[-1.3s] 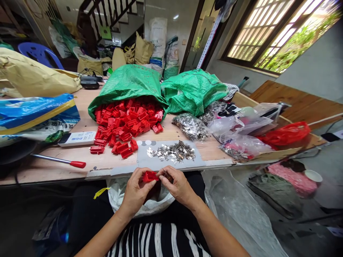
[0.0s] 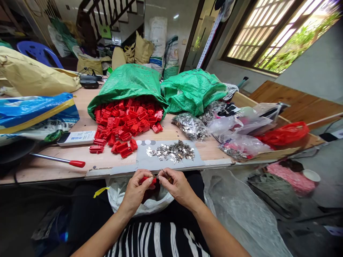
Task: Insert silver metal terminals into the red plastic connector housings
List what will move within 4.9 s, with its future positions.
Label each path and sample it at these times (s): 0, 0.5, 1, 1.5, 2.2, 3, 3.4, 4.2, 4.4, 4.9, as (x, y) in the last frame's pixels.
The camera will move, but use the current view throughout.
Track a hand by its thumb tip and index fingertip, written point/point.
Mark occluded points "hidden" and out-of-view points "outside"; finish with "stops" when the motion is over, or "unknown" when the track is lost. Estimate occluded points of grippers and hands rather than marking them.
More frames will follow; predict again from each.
red plastic connector housing: (150, 181) (147, 176) (150, 179) (149, 181) (150, 182) (151, 191) (151, 191) (143, 179) (141, 176) (141, 175)
small yellow-handled pick tool: hidden (169, 175) (166, 178) (163, 181) (166, 176) (166, 185) (164, 185) hidden hidden hidden
left hand: (153, 178)/(154, 180) (151, 179)/(149, 169) (150, 181)/(150, 174) (150, 183)/(150, 176) (152, 185)/(151, 178) (155, 194)/(153, 186) (156, 196)/(151, 186) (145, 182)/(139, 175) (144, 180)/(137, 173) (143, 177)/(136, 169)
right hand: (159, 177)/(160, 182) (162, 173)/(162, 178) (160, 177)/(160, 181) (158, 179)/(159, 183) (156, 180)/(159, 180) (156, 191)/(158, 185) (157, 193)/(158, 185) (165, 159)/(165, 159) (167, 157)/(168, 157) (165, 157)/(165, 157)

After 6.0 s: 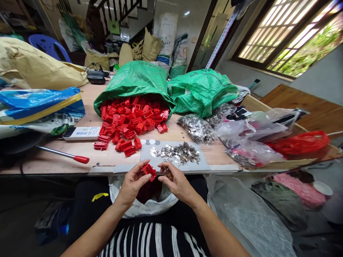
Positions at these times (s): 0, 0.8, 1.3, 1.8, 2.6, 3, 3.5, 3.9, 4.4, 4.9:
red plastic connector housing: (130, 151) (130, 151) (130, 151) (130, 151) (130, 151) (130, 151) (130, 151) (129, 153) (145, 186) (150, 187)
small yellow-handled pick tool: (167, 173) (157, 170) (156, 171) (157, 171) hidden hidden hidden hidden hidden hidden
left hand: (151, 174)/(149, 161) (152, 171)/(153, 161) (152, 172)/(153, 163) (152, 170)/(150, 163) (142, 170)/(145, 170) (141, 170)/(145, 171) (142, 177)/(141, 175) (138, 174)/(139, 175) (146, 182)/(149, 178) (151, 185)/(148, 177)
right hand: (159, 177)/(157, 169) (160, 172)/(156, 171) (159, 173)/(156, 172) (159, 173)/(155, 171) (154, 176)/(148, 171) (151, 176)/(147, 172) (144, 160)/(141, 156) (133, 149)/(131, 147) (158, 173)/(153, 168) (180, 162)/(179, 163)

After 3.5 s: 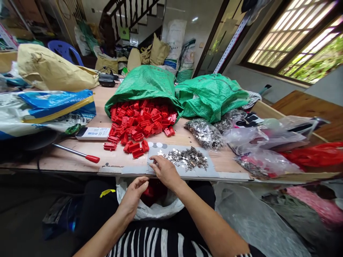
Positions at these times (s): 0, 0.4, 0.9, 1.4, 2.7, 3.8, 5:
red plastic connector housing: (138, 153) (137, 155) (152, 190) (158, 191) (155, 186) (158, 190) (155, 180)
left hand: (150, 181)/(148, 178) (146, 177)/(147, 178) (153, 185)/(156, 182) (159, 189)/(155, 181) (159, 191)/(156, 180) (160, 192)/(157, 183) (155, 181)/(154, 167)
right hand: (151, 163)/(149, 159) (141, 152)/(138, 149) (165, 177)/(161, 172) (187, 168)/(186, 169) (166, 183)/(167, 185) (174, 175)/(175, 173) (164, 182)/(165, 185)

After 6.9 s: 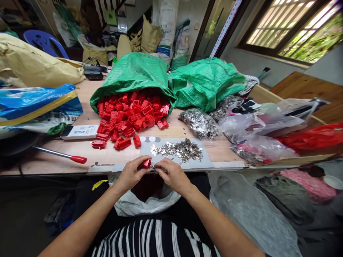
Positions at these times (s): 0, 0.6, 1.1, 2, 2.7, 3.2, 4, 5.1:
red plastic connector housing: (146, 164) (147, 164) (143, 168) (146, 179) hidden hidden hidden hidden
red plastic connector housing: (137, 141) (137, 141) (137, 141) (137, 141) (137, 141) (138, 155) (148, 184) (147, 177)
small yellow-handled pick tool: (156, 168) (157, 169) (158, 170) hidden hidden hidden hidden (171, 170)
left hand: (148, 168)/(152, 158) (149, 169)/(152, 160) (149, 172)/(148, 163) (142, 172)/(146, 172) (145, 182)/(143, 178) (134, 173)/(138, 167) (150, 188)/(146, 179) (149, 182)/(146, 171)
right hand: (158, 169)/(153, 168) (156, 170)/(152, 169) (160, 172)/(155, 167) (152, 182)/(147, 175) (145, 154)/(139, 146) (143, 160)/(141, 160) (172, 153)/(171, 151) (166, 170)/(165, 171)

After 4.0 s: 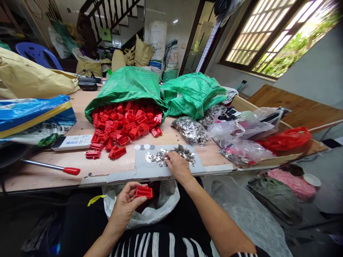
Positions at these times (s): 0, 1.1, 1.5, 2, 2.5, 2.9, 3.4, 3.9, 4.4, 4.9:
red plastic connector housing: (144, 192) (142, 184) (145, 184) (144, 185) (147, 192) (150, 198) (146, 189) (142, 185) (144, 182) (144, 182)
small yellow-handled pick tool: hidden (166, 176) (165, 178) (163, 180) (161, 183) (164, 192) (164, 173) (162, 175) (160, 178) (162, 178)
left hand: (146, 196)/(141, 187) (145, 190)/(141, 178) (147, 191)/(147, 178) (146, 190)/(145, 178) (148, 195)/(150, 184) (152, 203)/(153, 191) (148, 194)/(144, 184) (144, 189)/(141, 180) (147, 188)/(146, 175) (145, 186)/(143, 171)
right hand: (167, 159)/(165, 157) (161, 177)/(160, 177) (155, 184)/(153, 186) (156, 181)/(151, 182) (151, 189)/(157, 184) (157, 198)/(159, 190) (158, 178)/(158, 175) (163, 164)/(162, 164) (150, 180)/(152, 179) (155, 177)/(157, 178)

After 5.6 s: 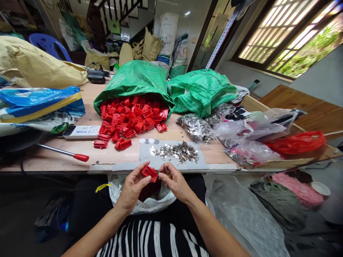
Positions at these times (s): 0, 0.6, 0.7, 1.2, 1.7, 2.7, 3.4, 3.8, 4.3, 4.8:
red plastic connector housing: (150, 173) (144, 164) (144, 163) (144, 164) (145, 164) (144, 174) (142, 174) hidden hidden hidden
red plastic connector housing: (125, 145) (125, 145) (125, 145) (125, 145) (125, 145) (125, 145) (125, 145) (125, 145) (128, 147) (148, 182)
small yellow-handled pick tool: (167, 172) (157, 166) (156, 166) (155, 168) hidden hidden hidden hidden hidden hidden
left hand: (151, 176)/(149, 162) (148, 169)/(149, 159) (147, 168)/(149, 158) (147, 168)/(149, 160) (144, 169)/(149, 161) (142, 169)/(144, 169) (138, 168)/(141, 169) (144, 177)/(142, 176) (134, 169)/(137, 172) (146, 179)/(149, 172)
right hand: (158, 173)/(161, 173) (158, 168)/(153, 164) (156, 169)/(152, 164) (155, 170)/(151, 168) (153, 168)/(151, 169) (151, 174)/(146, 169) (148, 169)/(143, 170) (137, 157)/(133, 152) (133, 152)/(129, 148) (154, 180)/(146, 178)

